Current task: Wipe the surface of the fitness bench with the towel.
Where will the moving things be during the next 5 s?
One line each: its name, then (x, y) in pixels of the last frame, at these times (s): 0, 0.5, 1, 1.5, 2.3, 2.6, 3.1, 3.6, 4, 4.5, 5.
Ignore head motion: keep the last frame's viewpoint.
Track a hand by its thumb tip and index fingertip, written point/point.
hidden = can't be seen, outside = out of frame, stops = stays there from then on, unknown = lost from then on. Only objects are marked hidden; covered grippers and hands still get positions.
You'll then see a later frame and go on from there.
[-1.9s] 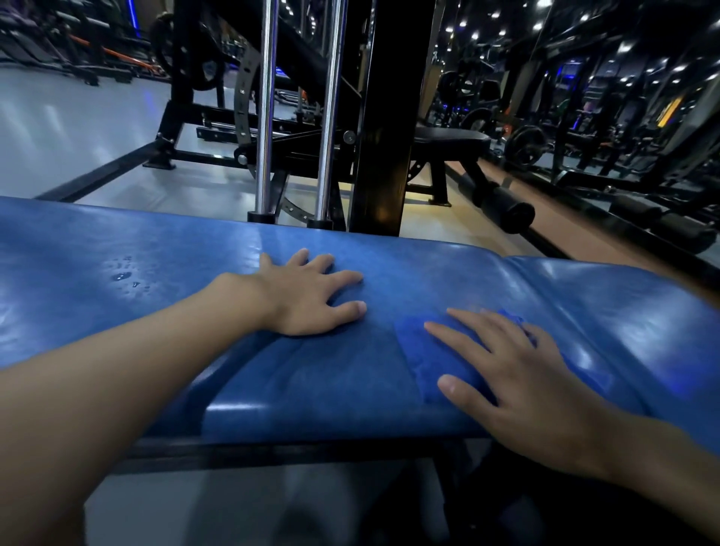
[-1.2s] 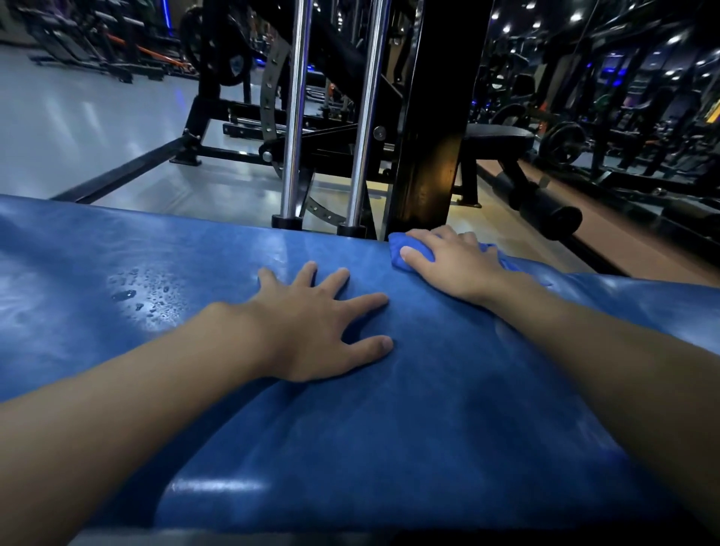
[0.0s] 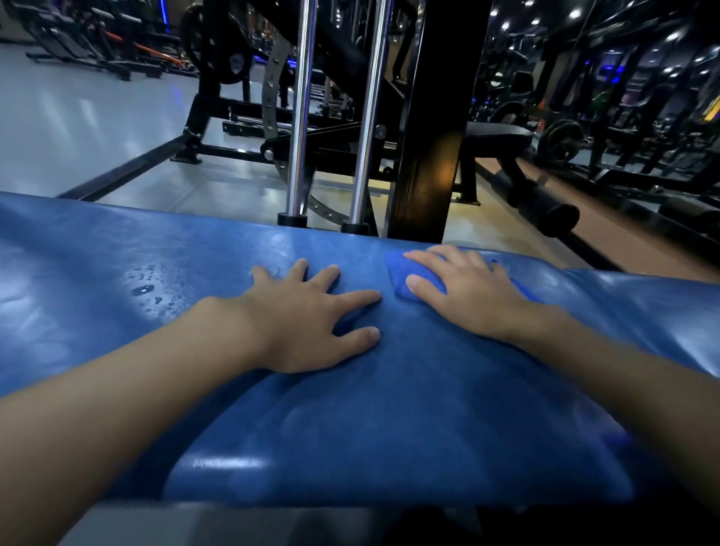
blue microfiber towel: (452, 279) (438, 264) (523, 407) (437, 269) (493, 399) (474, 374) (399, 243) (441, 406) (414, 327) (382, 252) (400, 422)
left hand: (379, 330)/(380, 290) (374, 325)/(357, 290) (365, 318)/(358, 280) (354, 331)/(352, 289) (347, 323)/(342, 289) (325, 325)/(326, 286) (316, 321)/(321, 284) (303, 319)/(304, 282) (299, 337)/(304, 290) (298, 333)/(303, 291) (274, 327)/(281, 286)
right hand: (412, 275)/(407, 253) (393, 266)/(395, 246) (496, 447)/(440, 347) (393, 265)/(390, 245) (444, 435)/(410, 345) (420, 377)/(392, 319) (363, 237)/(362, 226) (392, 444)/(367, 351) (368, 332)/(354, 292) (340, 254)/(342, 236) (365, 466)/(330, 360)

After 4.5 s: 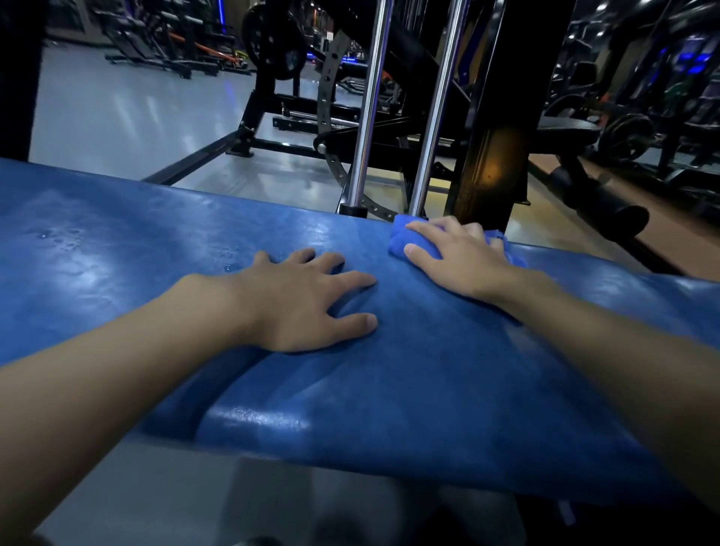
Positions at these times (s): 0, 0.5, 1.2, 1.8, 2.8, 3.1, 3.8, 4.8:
blue microfiber towel: (450, 244) (502, 406) (426, 231) (466, 386) (408, 288) (408, 383) (390, 281) (377, 341)
left hand: (376, 317)/(375, 278) (354, 309)/(355, 272) (350, 314)/(353, 274) (326, 308)/(324, 270) (304, 291)/(310, 271) (318, 281)/(320, 262) (437, 276)/(428, 253) (448, 356)/(428, 294)
right hand: (408, 244)/(408, 226) (476, 443)/(421, 342) (388, 227)/(386, 214) (424, 425)/(385, 325) (347, 294)/(346, 257) (357, 345)/(346, 301) (491, 287)/(480, 267) (491, 277)/(470, 268)

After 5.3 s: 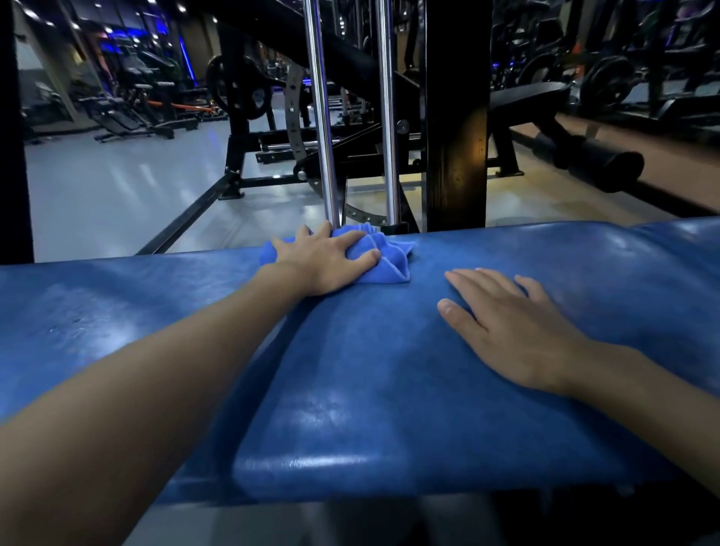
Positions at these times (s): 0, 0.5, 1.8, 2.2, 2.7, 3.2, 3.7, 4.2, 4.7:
blue microfiber towel: (338, 256) (342, 400) (309, 397) (307, 266) (286, 367) (279, 323) (285, 272) (249, 411) (279, 258)
left hand: (377, 251)/(364, 240) (412, 412)/(393, 337) (365, 390)/(356, 323) (343, 260)/(335, 246) (339, 368)/(334, 320) (320, 313)/(320, 284) (319, 270)/(316, 261) (298, 405)/(308, 335) (310, 250)/(306, 240)
right hand: (446, 302)/(445, 270) (455, 292)/(444, 282) (423, 315)/(421, 282) (427, 316)/(422, 280) (423, 314)/(424, 282) (400, 323)/(394, 287) (403, 318)/(393, 286) (377, 326)/(372, 294) (376, 332)/(369, 296)

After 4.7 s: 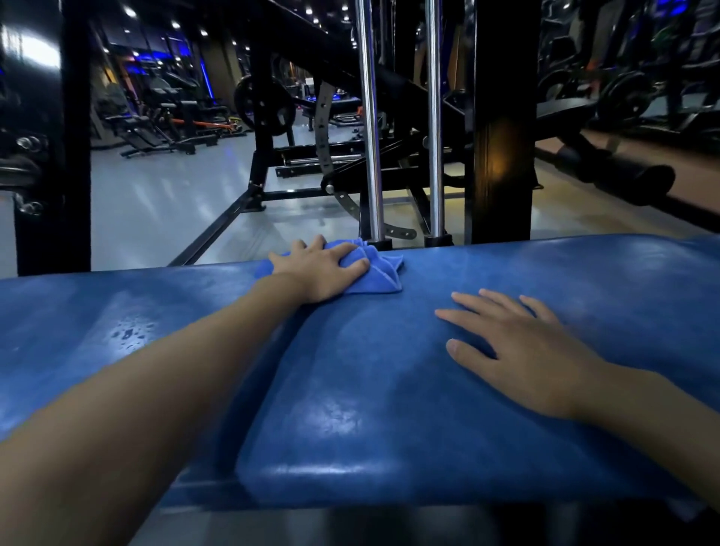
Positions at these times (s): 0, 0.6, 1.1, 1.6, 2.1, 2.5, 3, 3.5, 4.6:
blue microfiber towel: (333, 268) (314, 422) (308, 289) (299, 310) (274, 389) (295, 272) (260, 368) (267, 318) (241, 363)
left hand: (366, 260)/(357, 251) (370, 427)/(358, 355) (342, 280)/(335, 266) (335, 305)/(331, 296) (320, 380)/(318, 340) (326, 262)/(321, 257) (304, 367)/(306, 335) (300, 305)/(301, 291) (280, 349)/(289, 315)
right hand: (451, 339)/(433, 305) (436, 319)/(422, 290) (410, 346)/(399, 312) (415, 340)/(400, 312) (389, 347)/(384, 313) (385, 351)/(379, 314) (390, 325)/(382, 310) (355, 332)/(353, 313) (340, 333)/(338, 313)

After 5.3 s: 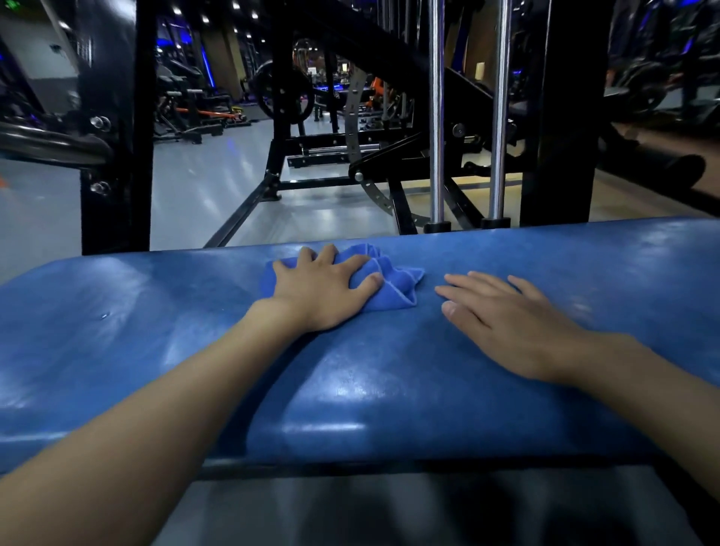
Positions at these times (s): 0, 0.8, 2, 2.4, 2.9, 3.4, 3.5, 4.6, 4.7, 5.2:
blue microfiber towel: (341, 278) (335, 275) (317, 292) (319, 254) (287, 383) (301, 265) (301, 254) (271, 292) (278, 268) (259, 297)
left hand: (376, 274)/(367, 267) (367, 264)/(359, 255) (349, 280)/(346, 267) (348, 248)/(340, 245) (330, 378)/(329, 336) (329, 255)/(327, 248) (330, 244)/(328, 239) (301, 280)/(303, 267) (303, 259)/(304, 248) (292, 293)/(295, 285)
right hand: (449, 301)/(432, 283) (438, 309)/(420, 288) (413, 319)/(409, 293) (411, 321)/(407, 291) (406, 307)/(404, 283) (386, 313)/(384, 284) (385, 314)/(383, 284) (361, 321)/(365, 289) (362, 321)/(366, 288) (354, 302)/(364, 279)

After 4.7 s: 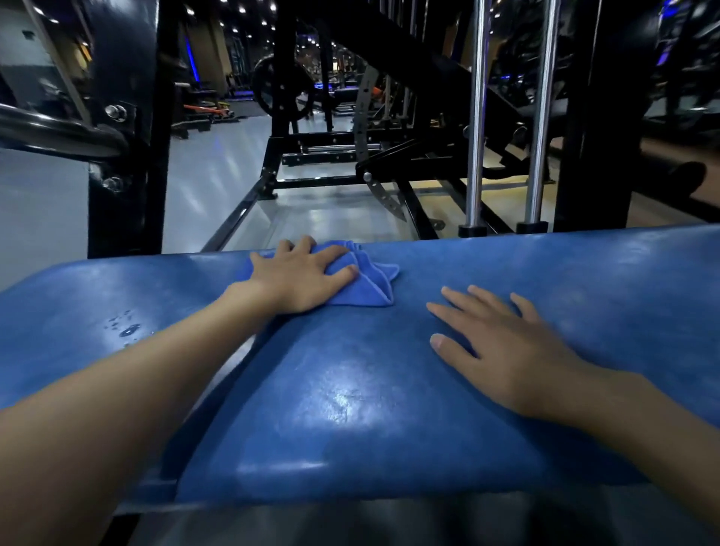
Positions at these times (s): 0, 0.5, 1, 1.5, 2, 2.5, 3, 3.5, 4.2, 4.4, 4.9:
blue microfiber towel: (321, 274) (311, 306) (289, 363) (296, 261) (240, 417) (277, 266) (233, 353) (254, 299) (214, 350) (190, 391) (253, 263)
left hand: (352, 264)/(346, 252) (352, 302)/(346, 293) (330, 350)/(335, 314) (327, 256)/(322, 247) (283, 412)/(297, 345) (305, 256)/(303, 245) (271, 354)/(284, 306) (286, 287)/(292, 263) (247, 353)/(271, 311) (220, 393)/(252, 333) (279, 257)/(282, 244)
right hand: (434, 333)/(427, 297) (427, 313)/(425, 286) (394, 322)/(388, 304) (391, 326)/(385, 304) (374, 311)/(369, 292) (365, 325)/(359, 302) (365, 321)/(361, 301) (337, 334)/(336, 308) (335, 328)/(338, 312) (324, 323)/(326, 304) (314, 338)/(323, 312)

